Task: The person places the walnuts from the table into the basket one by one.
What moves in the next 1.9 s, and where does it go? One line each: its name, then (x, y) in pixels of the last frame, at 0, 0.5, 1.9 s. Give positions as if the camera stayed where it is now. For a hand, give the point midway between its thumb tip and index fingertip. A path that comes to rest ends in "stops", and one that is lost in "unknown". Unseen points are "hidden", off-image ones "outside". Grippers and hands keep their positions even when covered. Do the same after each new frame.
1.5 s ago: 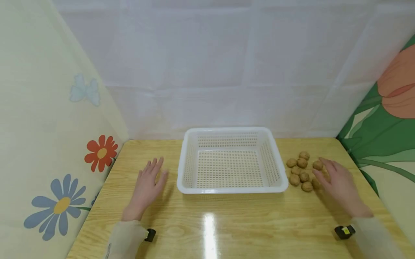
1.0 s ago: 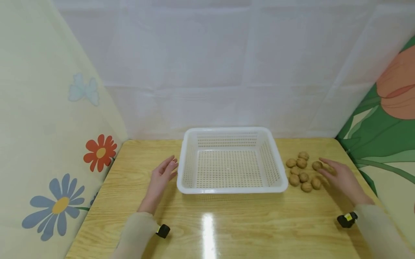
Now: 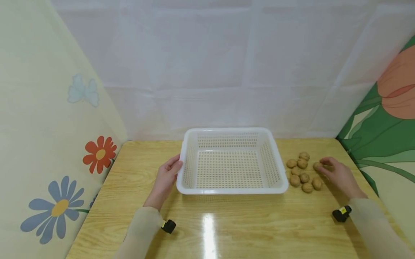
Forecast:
brown walnut: (318, 166) (317, 166) (251, 139)
right hand: (311, 163) (311, 162) (245, 138)

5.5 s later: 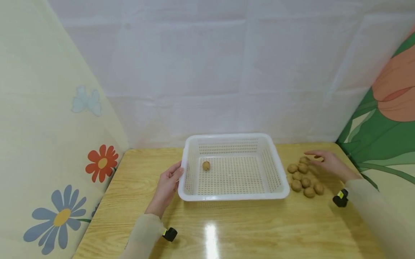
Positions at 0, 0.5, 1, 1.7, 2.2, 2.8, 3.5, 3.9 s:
brown walnut: (304, 160) (305, 160) (311, 159) (291, 154) (259, 148) (224, 155) (215, 164) (215, 165)
right hand: (299, 157) (299, 160) (303, 159) (284, 152) (252, 148) (215, 157) (207, 164) (215, 158)

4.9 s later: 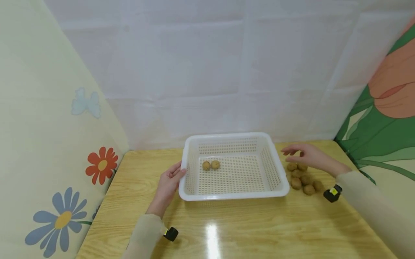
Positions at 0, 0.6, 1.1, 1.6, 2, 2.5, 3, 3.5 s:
brown walnut: (318, 186) (318, 186) (318, 185) (318, 179) (307, 167) (281, 155) (250, 150) (230, 153)
right hand: (276, 156) (309, 176) (310, 185) (311, 179) (301, 165) (274, 154) (243, 150) (223, 155)

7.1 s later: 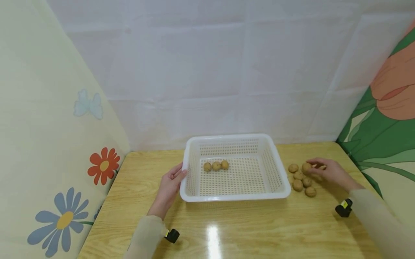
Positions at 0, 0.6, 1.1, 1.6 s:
brown walnut: (307, 168) (295, 156) (269, 145) (242, 147)
right hand: (300, 166) (288, 154) (262, 145) (235, 147)

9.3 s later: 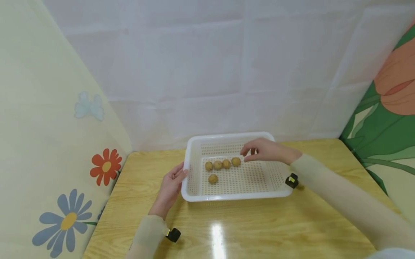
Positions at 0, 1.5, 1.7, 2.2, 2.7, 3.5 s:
brown walnut: (309, 179) (309, 179) (309, 178) (309, 178) (309, 171) (277, 152)
right hand: (235, 159) (303, 177) (303, 179) (302, 179) (304, 170) (270, 152)

